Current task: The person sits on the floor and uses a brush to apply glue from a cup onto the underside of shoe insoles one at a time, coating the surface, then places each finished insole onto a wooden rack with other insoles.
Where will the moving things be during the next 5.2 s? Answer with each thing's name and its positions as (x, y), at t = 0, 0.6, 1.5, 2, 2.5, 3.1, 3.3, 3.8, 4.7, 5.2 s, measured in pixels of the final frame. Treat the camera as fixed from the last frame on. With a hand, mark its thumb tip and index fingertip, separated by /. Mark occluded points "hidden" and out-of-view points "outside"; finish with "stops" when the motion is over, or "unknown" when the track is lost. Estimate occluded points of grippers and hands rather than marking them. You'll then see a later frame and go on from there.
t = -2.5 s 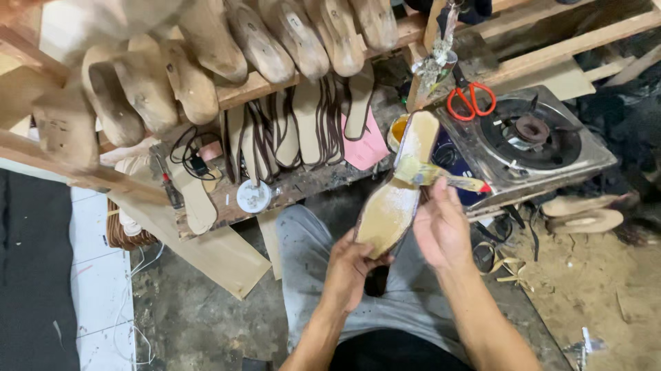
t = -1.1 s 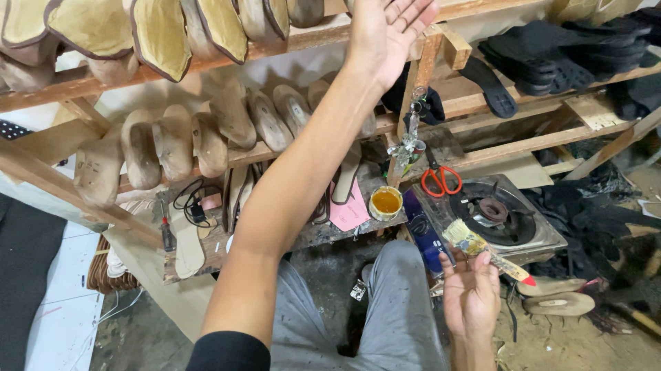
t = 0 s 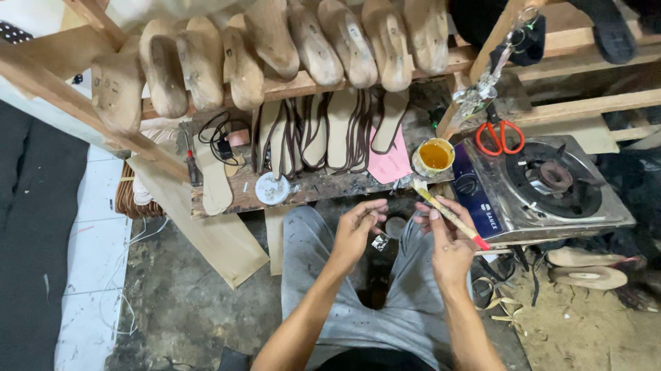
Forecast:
glue brush with red-tipped handle: (450, 215) (459, 226) (583, 170) hidden hidden hidden hidden outside (461, 153) (438, 154)
beige insole with brown edging: (389, 121) (391, 110) (358, 217) (325, 228) (325, 227) (346, 220) (352, 226) (330, 236) (336, 251) (333, 257)
blue and grey baseball cap: hidden hidden hidden hidden hidden outside outside (589, 13) hidden hidden
left hand: (375, 212)/(384, 200) (391, 131)/(380, 119) (347, 247)/(362, 213) (324, 261)/(329, 221) (327, 262)/(330, 222) (345, 258)/(353, 220) (353, 264)/(358, 224) (333, 275)/(336, 236) (316, 239)/(343, 219) (311, 240)/(330, 218)
right hand: (435, 212)/(439, 199) (442, 224)/(450, 209) (531, 165)/(595, 148) unknown

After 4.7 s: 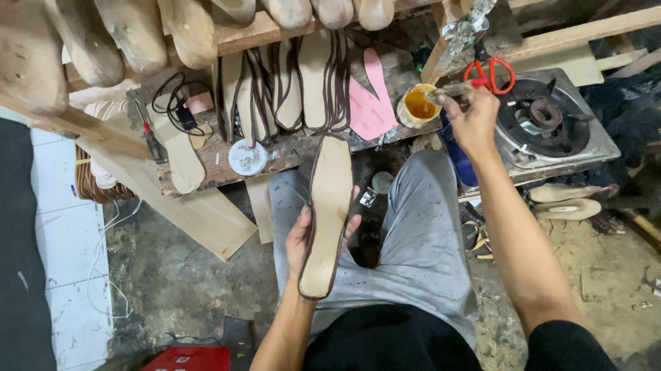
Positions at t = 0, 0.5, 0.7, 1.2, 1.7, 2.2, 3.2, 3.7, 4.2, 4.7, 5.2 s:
glue brush with red-tipped handle: (454, 91) (429, 95) (423, 104) (399, 117) (378, 160) (366, 222) (462, 112) (424, 98) (421, 111) (393, 147) (358, 215)
beige insole with brown edging: (326, 216) (323, 222) (326, 218) (341, 205) (336, 192) (325, 177) (314, 184) (294, 223) (323, 214) (336, 213) (340, 191)
left hand: (302, 206)/(330, 181) (298, 208)/(316, 180) (305, 204)/(319, 175) (331, 199)/(334, 159) (318, 177)/(331, 144) (315, 176)/(306, 139) (294, 174)/(322, 162) (244, 215)/(281, 182) (293, 208)/(317, 175) (317, 217)/(335, 173) (295, 183)/(336, 159)
right hand: (442, 99)/(447, 93) (421, 106)/(428, 101) (420, 119)/(430, 116) (380, 126)/(381, 119) (359, 168)/(359, 160) (352, 227)/(346, 220) (438, 116)/(438, 117) (419, 111)/(430, 110) (405, 125)/(405, 120) (372, 157)/(370, 152) (343, 225)/(339, 214)

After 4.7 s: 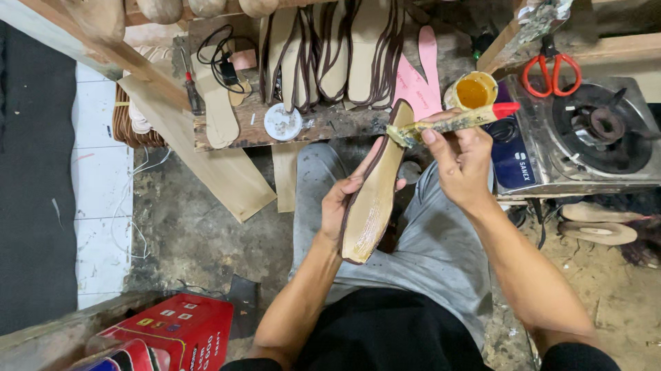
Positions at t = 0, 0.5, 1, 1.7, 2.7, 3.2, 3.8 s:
glue brush with red-tipped handle: (452, 123) (402, 188) (425, 185) (407, 234) (459, 161) (501, 148) (493, 156)
beige insole with brown edging: (376, 183) (382, 164) (365, 165) (336, 148) (411, 177) (429, 149) (395, 105)
left hand: (357, 184)/(381, 144) (337, 147)/(383, 129) (347, 158)/(367, 127) (314, 141)/(317, 108) (395, 167)/(409, 145) (391, 215)/(394, 191) (367, 204)/(362, 167)
right hand: (427, 129)/(425, 124) (384, 196)/(382, 184) (396, 192)/(390, 180) (391, 225)/(389, 216) (469, 168)/(440, 141) (509, 158)/(481, 135) (498, 157)/(489, 162)

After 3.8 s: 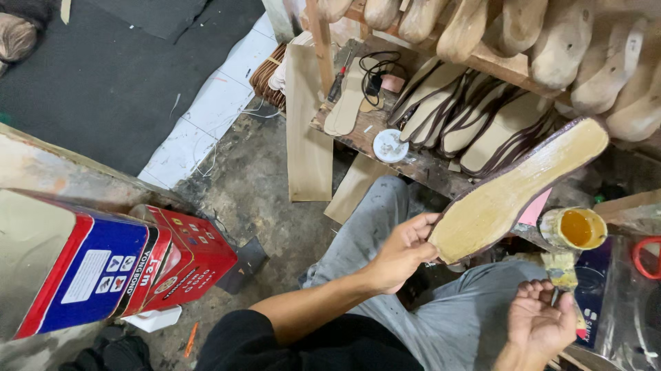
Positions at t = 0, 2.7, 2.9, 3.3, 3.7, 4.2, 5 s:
glue brush with red-tipped handle: (568, 294) (565, 285) (564, 283) (555, 280) (548, 276) (549, 276) (587, 276)
beige insole with brown edging: (501, 126) (501, 126) (501, 126) (501, 126) (501, 126) (513, 122) (436, 207)
left hand: (438, 251)/(452, 220) outside outside (555, 199)/(574, 185) (434, 185)/(443, 176) (516, 146)/(512, 122) (441, 195)/(461, 183)
right hand: (573, 298)/(560, 297) (564, 288)/(558, 282) (563, 287)/(556, 281) (553, 283)/(544, 279) (548, 281)/(537, 279) (550, 280)/(538, 278) (595, 280)/(580, 271)

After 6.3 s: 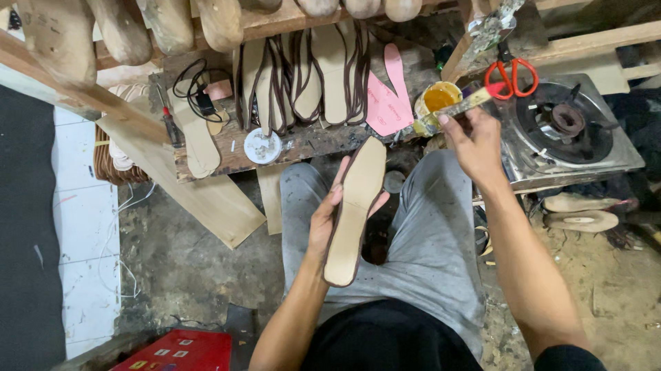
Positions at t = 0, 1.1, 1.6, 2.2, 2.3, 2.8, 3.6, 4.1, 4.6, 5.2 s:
glue brush with red-tipped handle: (460, 106) (394, 226) (401, 191) (468, 92) (457, 95) (454, 95) (400, 171) (403, 221) (387, 222) (426, 149)
beige insole with brown edging: (355, 211) (347, 174) (346, 168) (324, 170) (299, 153) (333, 191) (365, 175) (343, 177) (321, 169) (369, 185)
left hand: (339, 188)/(349, 155) (333, 162)/(333, 127) (328, 153)/(341, 125) (288, 163)/(324, 148) (262, 187)/(304, 149) (306, 189)/(323, 157) (328, 166)/(366, 143) (322, 176)/(337, 140) (300, 168)/(296, 134) (340, 160)/(376, 153)
right hand: (442, 118)/(446, 119) (376, 230)/(371, 219) (384, 197)/(381, 186) (456, 102)/(464, 99) (448, 105)/(461, 102) (446, 108)/(455, 104) (383, 182)/(378, 175) (384, 228)/(371, 223) (371, 219)/(366, 211) (435, 150)/(396, 138)

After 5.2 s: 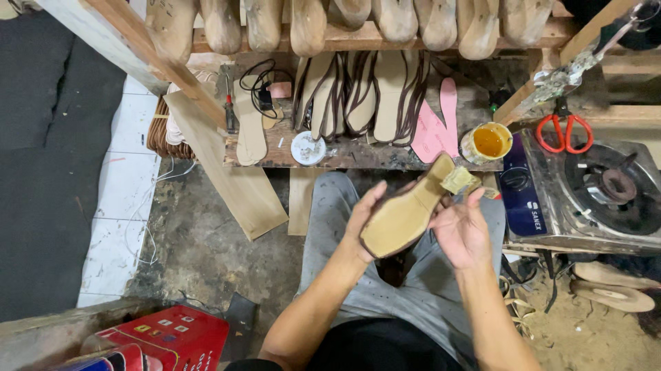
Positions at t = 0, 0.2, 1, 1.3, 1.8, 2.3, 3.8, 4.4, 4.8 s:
glue brush with red-tipped handle: (473, 187) (508, 180) (532, 205) (558, 239) outside outside (623, 104) outside outside
beige insole with brown edging: (408, 209) (434, 203) outside outside hidden hidden hidden hidden hidden
single-burner gas stove: (597, 192) (597, 192) (597, 192) (597, 192) (597, 192) (612, 195) (612, 195) (603, 197) (607, 189)
red-handled scissors: (563, 125) (563, 125) (563, 125) (563, 125) (563, 125) (563, 125) (565, 118) (586, 89) (586, 89)
left hand: (385, 179)/(422, 180) (373, 208)/(409, 210) (164, 2)/outside (179, 48)/(193, 44) (450, 217)/(459, 206) (510, 186)/(519, 190) (503, 188)/(492, 189) (500, 187)/(490, 189) (502, 185)/(491, 194)
right hand: (483, 190)/(445, 170) (514, 182)/(487, 159) (535, 210)/(518, 193) (557, 241)/(546, 243) outside outside (579, 126)/(656, 93) outside outside

